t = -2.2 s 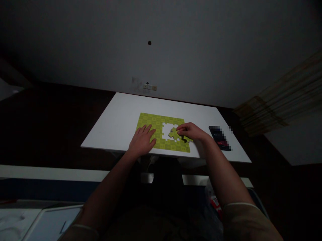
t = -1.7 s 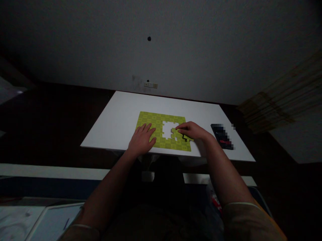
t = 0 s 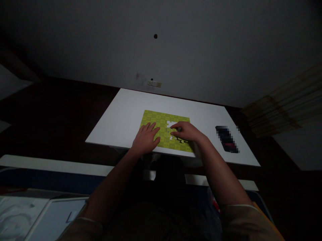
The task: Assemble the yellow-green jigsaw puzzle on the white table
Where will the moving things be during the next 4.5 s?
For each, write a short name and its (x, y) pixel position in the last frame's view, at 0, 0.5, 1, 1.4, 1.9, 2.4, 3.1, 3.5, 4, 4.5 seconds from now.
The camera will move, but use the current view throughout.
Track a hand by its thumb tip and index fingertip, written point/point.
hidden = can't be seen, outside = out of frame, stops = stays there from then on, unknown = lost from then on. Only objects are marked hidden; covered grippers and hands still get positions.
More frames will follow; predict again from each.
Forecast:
yellow-green jigsaw piece: (174, 131) (178, 124) (179, 128) (189, 131) (199, 135) (176, 129) (173, 129) stops
right hand: (172, 133)/(170, 128) (180, 123)/(180, 122) (181, 126)/(181, 125) (191, 129)/(190, 128) (199, 127)/(195, 131) (174, 130)/(173, 125) (170, 134)/(170, 126) (172, 131)/(172, 123) (174, 134)/(171, 122) (174, 129)/(175, 121)

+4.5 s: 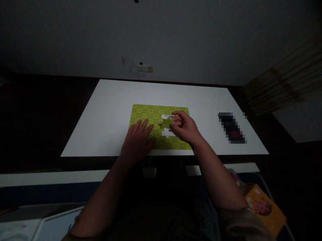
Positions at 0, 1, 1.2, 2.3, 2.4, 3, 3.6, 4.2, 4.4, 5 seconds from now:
yellow-green jigsaw piece: (167, 123) (172, 119) (171, 119) (169, 122) (168, 122) (167, 120) stops
right hand: (170, 125)/(171, 115) (176, 119)/(176, 108) (176, 121)/(174, 111) (173, 119)/(168, 115) (172, 119)/(168, 116) (167, 118)/(166, 114) (165, 117)/(163, 117) (166, 117)/(165, 118) (166, 117)/(164, 116) (165, 118)/(164, 115)

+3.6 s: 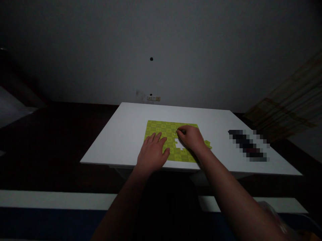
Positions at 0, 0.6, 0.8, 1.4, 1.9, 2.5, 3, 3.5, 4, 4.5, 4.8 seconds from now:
yellow-green jigsaw piece: (207, 145) (207, 145) (207, 145) (207, 145) (207, 145) (207, 145) (207, 145) (207, 145) (183, 141) (185, 141) (182, 143)
left hand: (167, 148)/(166, 139) (167, 148)/(165, 138) (167, 148)/(165, 138) (168, 148)/(165, 138) (167, 148)/(166, 138) (168, 148)/(166, 138) (167, 148)/(164, 133) (158, 146)/(157, 127) (160, 146)/(163, 137) (165, 146)/(164, 141) (166, 147)/(166, 141)
right hand: (177, 131)/(176, 132) (179, 131)/(177, 133) (178, 131)/(176, 131) (178, 132)/(176, 130) (177, 137)/(174, 132) (178, 137)/(174, 132) (188, 130)/(184, 128) (161, 144)/(160, 134) (188, 139)/(183, 131) (190, 140)/(188, 137) (187, 141)/(186, 138)

